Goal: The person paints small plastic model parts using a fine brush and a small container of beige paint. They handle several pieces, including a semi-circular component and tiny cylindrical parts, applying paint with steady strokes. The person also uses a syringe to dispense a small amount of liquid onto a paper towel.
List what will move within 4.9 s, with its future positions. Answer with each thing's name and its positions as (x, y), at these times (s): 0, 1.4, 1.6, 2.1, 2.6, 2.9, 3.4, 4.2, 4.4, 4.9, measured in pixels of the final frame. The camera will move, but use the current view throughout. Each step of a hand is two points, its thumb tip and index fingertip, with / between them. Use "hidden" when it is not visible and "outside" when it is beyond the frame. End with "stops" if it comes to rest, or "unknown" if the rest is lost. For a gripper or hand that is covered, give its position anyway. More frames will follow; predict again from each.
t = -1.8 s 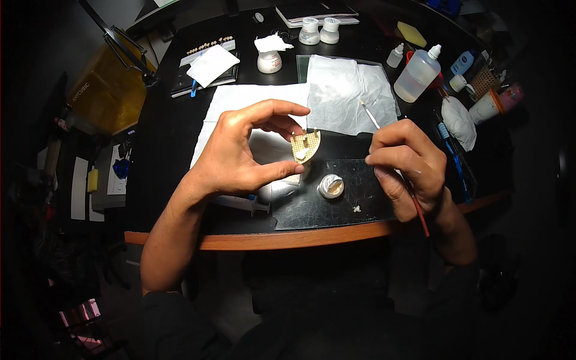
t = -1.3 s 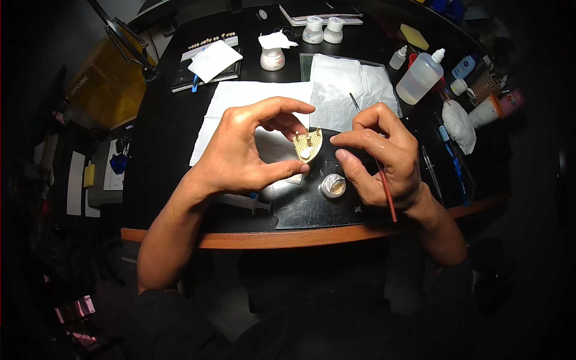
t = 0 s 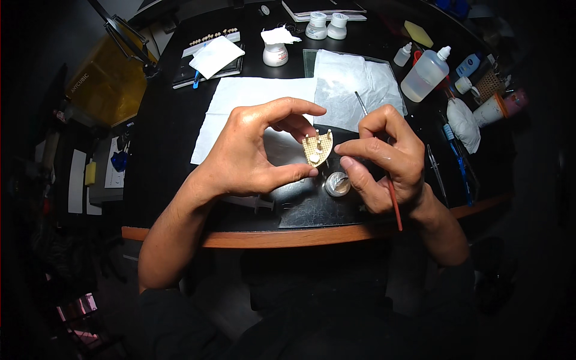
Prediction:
beige honeycomb tray with pins: (317, 148) (303, 134) (306, 134) (306, 135) (310, 137) (311, 141) stops
fine red-handled paintbrush: (384, 164) (405, 160) (400, 161) (397, 158) (421, 171) (383, 189) (376, 196) stops
left hand: (312, 175)/(322, 112) (301, 156)/(307, 98) (304, 156)/(310, 97) (307, 155)/(310, 97) (307, 161)/(312, 101) (311, 161)/(315, 104) stops
right hand: (349, 162)/(345, 150) (353, 176)/(362, 172) (349, 177)/(360, 170) (345, 178)/(359, 170) (384, 176)/(389, 163) (358, 181)/(358, 172) (350, 185)/(348, 176) (352, 186)/(348, 178) (351, 185)/(347, 176) (355, 186)/(353, 176)

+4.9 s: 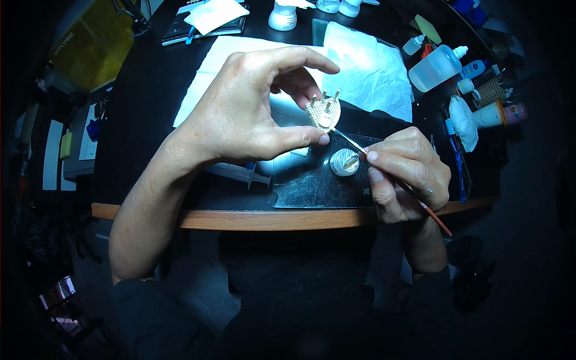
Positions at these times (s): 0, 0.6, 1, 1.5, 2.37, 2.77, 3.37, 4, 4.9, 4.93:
beige honeycomb tray with pins: (324, 113) (325, 115) (325, 115) (327, 115) (332, 117) (331, 120) (330, 124) (335, 142) stops
fine red-handled paintbrush: (395, 177) (392, 181) (393, 181) (396, 179) (393, 182) (401, 178) (414, 170) (416, 173) (409, 179) (409, 178)

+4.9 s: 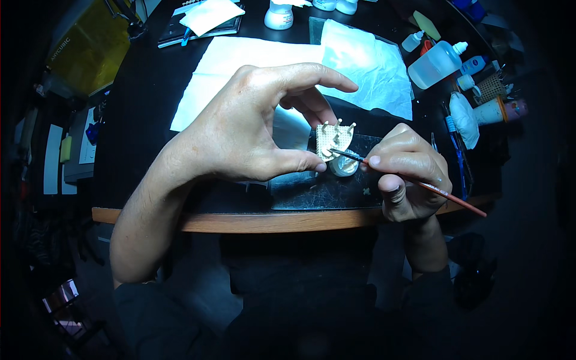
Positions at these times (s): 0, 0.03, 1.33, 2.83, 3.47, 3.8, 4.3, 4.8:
beige honeycomb tray with pins: (333, 140) (333, 140) (327, 132) (322, 130) (324, 129) (331, 129) (332, 132) (335, 139)
fine red-handled paintbrush: (409, 179) (409, 178) (414, 183) (401, 197) (403, 197) (398, 194) stops
left hand: (317, 167)/(352, 90) (317, 167)/(351, 89) (320, 157)/(348, 85) (321, 154)/(346, 81) (321, 155)/(343, 80) (323, 150)/(345, 80) (321, 153)/(348, 82) (320, 167)/(351, 86)
right hand: (370, 194)/(374, 163) (370, 194)/(374, 162) (368, 194)/(380, 160) (356, 203)/(367, 173) (362, 198)/(373, 173) (379, 187)/(377, 174) (377, 193)/(375, 175) (381, 187)/(374, 173)

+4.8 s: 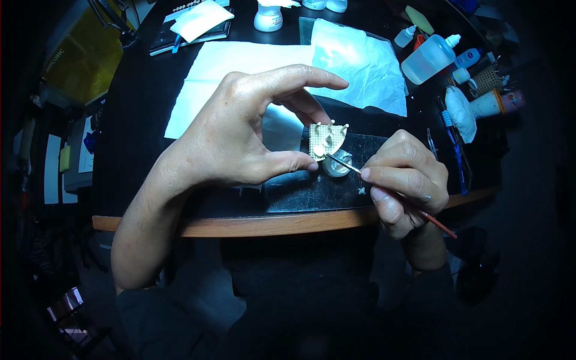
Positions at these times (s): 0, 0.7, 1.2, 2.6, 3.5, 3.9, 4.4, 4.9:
beige honeycomb tray with pins: (326, 140) (326, 143) (325, 143) (314, 139) (325, 121) (309, 93) (321, 91) (320, 90)
fine red-handled paintbrush: (392, 193) (397, 191) (395, 189) (385, 193) (407, 147) (378, 101) (388, 98) (395, 106)
left hand: (312, 168)/(340, 86) (310, 169)/(340, 91) (305, 161)/(350, 94) (312, 161)/(335, 86) (335, 146)/(334, 61) (320, 116)/(299, 53) (324, 115)/(306, 76) (321, 115)/(309, 79)
right hand: (374, 187)/(367, 173) (378, 184)/(370, 171) (373, 181)/(365, 168) (359, 206)/(361, 178) (387, 144)/(381, 118) (346, 109)/(345, 70) (351, 101)/(356, 64) (372, 100)/(369, 70)

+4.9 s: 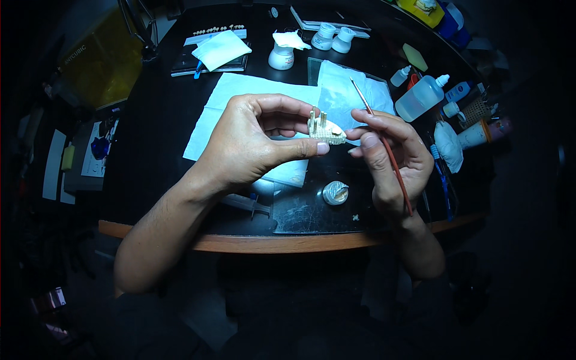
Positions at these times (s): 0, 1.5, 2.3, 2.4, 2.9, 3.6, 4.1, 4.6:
beige honeycomb tray with pins: (326, 130) (328, 136) (321, 135) (320, 138) (321, 143) (325, 146) (328, 154) (262, 118)
fine red-handled paintbrush: (386, 146) (405, 133) (415, 136) (418, 142) (414, 146) (411, 131) (410, 127) (421, 124)
left hand: (326, 153)/(317, 119) (325, 162)/(320, 108) (328, 166)/(322, 111) (328, 169)/(323, 112) (327, 174)/(325, 116) (328, 175)/(329, 116) (326, 179)/(333, 120) (254, 135)/(266, 83)
right hand: (367, 141)/(367, 115) (400, 122)/(384, 129) (403, 126)/(394, 128) (397, 134)/(392, 134) (386, 143)/(385, 141) (401, 121)/(387, 127) (406, 116)/(391, 126) (413, 111)/(398, 116)

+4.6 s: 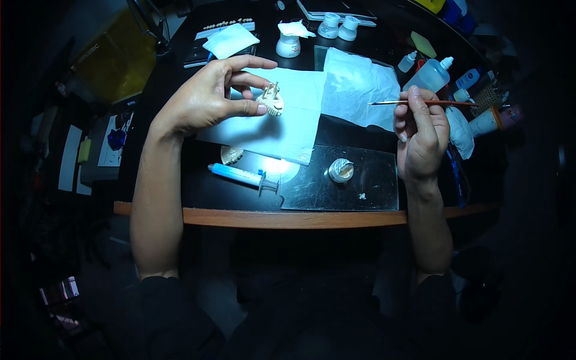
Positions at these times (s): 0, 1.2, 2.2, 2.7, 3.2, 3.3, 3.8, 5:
beige honeycomb tray with pins: (271, 102) (216, 118) (212, 120) stops
tiny gray metal cap: hidden (247, 109) (246, 110) (231, 74) (227, 68) (228, 84) (225, 77) (232, 83)
left hand: (263, 117)/(274, 69) (194, 131)/(222, 97) (236, 116)/(244, 107) (226, 78)/(228, 72) (224, 74)/(225, 68) (226, 84)/(227, 77) (223, 83)/(223, 77) (226, 85)/(230, 58)
right hand: (416, 90)/(402, 96) (409, 96)/(400, 102) (408, 94)/(403, 99) (404, 92)/(398, 91) (399, 94)/(392, 93) stops

